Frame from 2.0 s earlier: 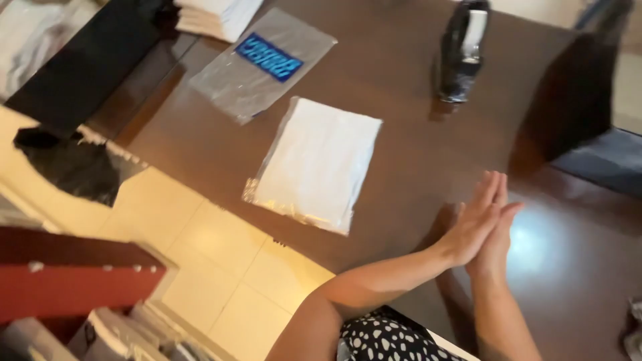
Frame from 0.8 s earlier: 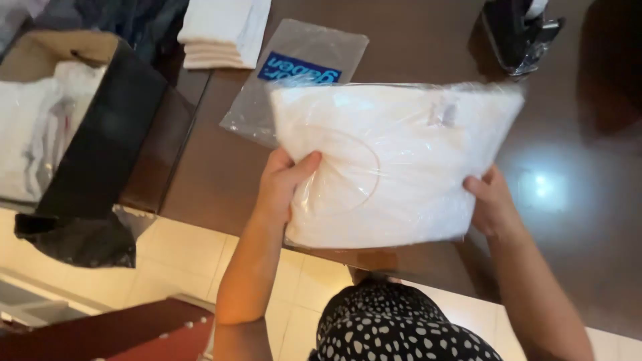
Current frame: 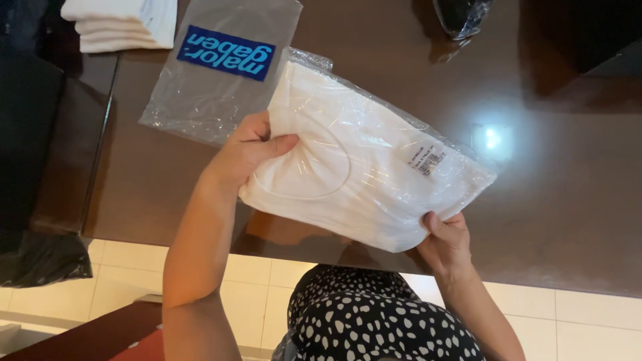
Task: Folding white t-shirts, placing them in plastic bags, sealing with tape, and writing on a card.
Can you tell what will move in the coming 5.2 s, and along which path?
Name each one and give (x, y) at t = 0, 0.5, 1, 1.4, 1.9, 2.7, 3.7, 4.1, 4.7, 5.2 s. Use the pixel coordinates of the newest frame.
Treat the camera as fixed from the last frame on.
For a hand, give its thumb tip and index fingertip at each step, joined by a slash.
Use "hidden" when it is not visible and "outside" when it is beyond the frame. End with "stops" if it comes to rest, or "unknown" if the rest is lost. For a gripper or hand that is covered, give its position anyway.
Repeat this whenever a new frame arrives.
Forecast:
white shirt packed in clear bag with barcode: (361, 158) (354, 163) (323, 168) (373, 145) (383, 156) (514, 128) stops
crumpled beige rag: hidden hidden hidden hidden outside outside (622, 105) stops
left hand: (299, 139)/(306, 121) (307, 141)/(317, 116) (290, 138)/(310, 122) (359, 105)/(374, 99) (399, 91)/(392, 70) outside outside outside outside outside
right hand: (425, 208)/(427, 190) (421, 227)/(427, 196) (390, 247)/(393, 203) (401, 243)/(412, 207) (444, 242)/(431, 217) outside outside outside stops

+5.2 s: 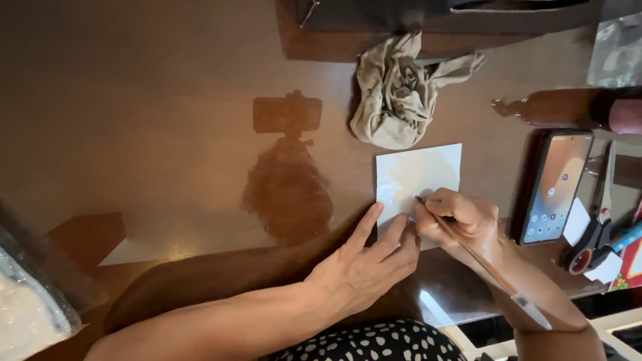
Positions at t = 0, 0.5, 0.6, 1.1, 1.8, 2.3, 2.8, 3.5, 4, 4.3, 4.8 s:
orange ballpoint pen: (483, 262) (485, 261) (485, 262) (485, 261) (486, 263) (495, 261) (488, 260) (496, 261) (491, 261) stops

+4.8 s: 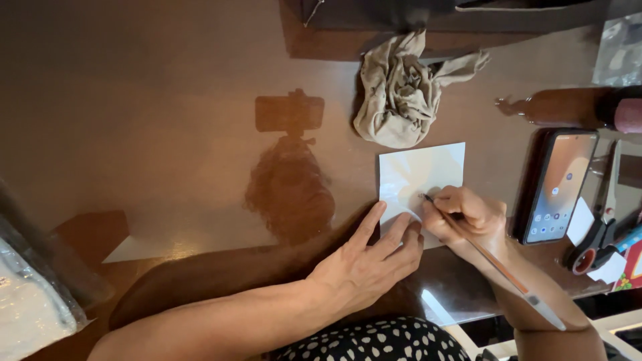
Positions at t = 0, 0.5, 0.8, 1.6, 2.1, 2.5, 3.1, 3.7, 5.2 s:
orange ballpoint pen: (494, 262) (495, 263) (498, 262) (499, 264) (495, 264) (501, 262) (500, 261) (525, 257) (580, 339)
white card: (421, 197) (423, 197) (423, 197) (423, 198) (422, 197) (422, 197) (423, 196) (428, 201) outside
left hand: (399, 263)/(419, 240) (401, 264)/(421, 239) (401, 265)/(420, 240) (400, 264)/(420, 240) (399, 264)/(421, 238) (400, 264)/(420, 238) (400, 265)/(421, 238) (406, 260)/(426, 235) outside/(384, 298)
right hand: (426, 203)/(440, 211) (426, 204)/(442, 214) (426, 204)/(444, 214) (427, 204)/(443, 215) (429, 204)/(446, 212) (428, 205)/(446, 218) (429, 201)/(446, 215) (444, 204)/(461, 212) (436, 349)/(451, 357)

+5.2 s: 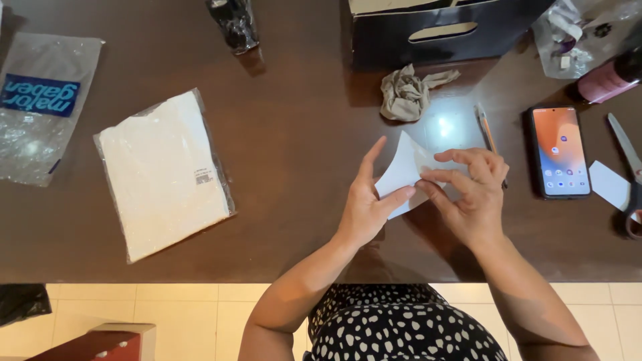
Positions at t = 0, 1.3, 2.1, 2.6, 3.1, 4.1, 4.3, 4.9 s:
white shirt packed in clear bag with barcode: (166, 175) (108, 176) (134, 171) (133, 177) outside outside stops
white card: (409, 175) (250, 189) hidden hidden hidden hidden hidden hidden
clear plastic bag with blue logo: (40, 105) (40, 105) (40, 105) (40, 105) (34, 96) (21, 74) (48, 67) (26, 71)
left hand: (410, 192)/(381, 142) (149, 241)/(153, 225) (155, 243)/(157, 223) (117, 204)/(116, 175) outside outside outside outside
right hand: (420, 181)/(425, 175) (169, 240)/(171, 234) (184, 228)/(189, 208) unknown

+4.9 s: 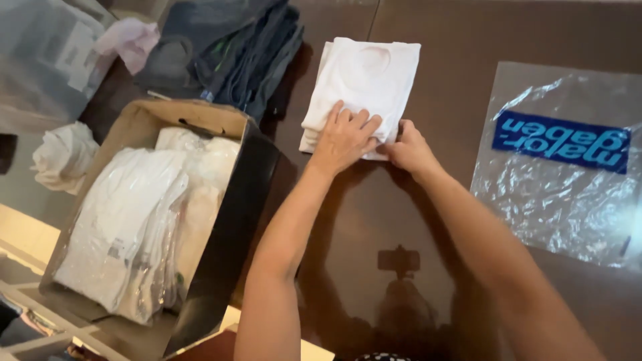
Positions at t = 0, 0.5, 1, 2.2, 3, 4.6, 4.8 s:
clear plastic bag with blue logo: (560, 162) (560, 162) (560, 162) (560, 162) (560, 162) (615, 224) (632, 237)
stack of folded white shirts: (363, 95) (397, 241) (393, 235) (392, 231) (397, 235) hidden outside
folded white crew-neck t-shirt: (341, 148) (383, 231) (389, 237) stops
left hand: (373, 141)/(377, 125) (432, 306)/(430, 280) (348, 282)/(355, 262) (362, 284)/(347, 258) (408, 309)/(417, 288) (569, 278)/(576, 273) (562, 284)/(596, 275)
right hand: (380, 154)/(397, 131) (454, 311)/(449, 259) (459, 309)/(462, 287) (411, 320)/(399, 300) (457, 282)/(448, 258) unknown

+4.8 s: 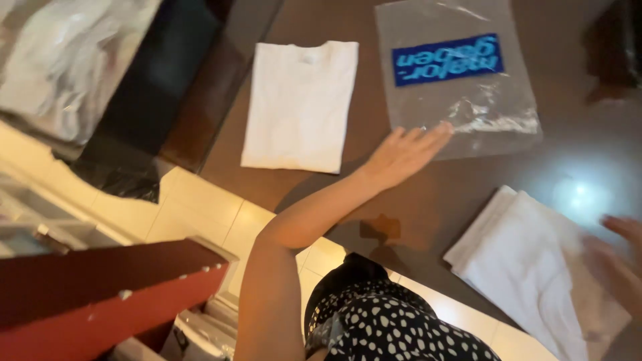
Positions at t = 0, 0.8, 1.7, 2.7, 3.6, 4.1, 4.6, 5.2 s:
clear plastic bag with blue logo: (453, 74) (481, 109) (475, 84) (484, 164) (490, 96) (505, 104) (495, 105) (474, 131)
stack of folded white shirts: (542, 276) (483, 252) (458, 219) (452, 229) (494, 91) (516, 74) (520, 69) (495, 101)
left hand: (424, 144)/(446, 133) (428, 181)/(465, 170) (409, 151)/(437, 155) (397, 220)/(423, 208) (430, 145)/(459, 136) (456, 128)/(462, 114) (466, 148)/(476, 135) (385, 142)/(406, 142)
right hand: (564, 230)/(578, 212) (489, 222)/(493, 207) (503, 177)/(542, 163) (492, 283)/(508, 274) (502, 178)/(515, 173) (578, 156)/(570, 154) (436, 98)/(481, 50) (498, 218)/(501, 188)

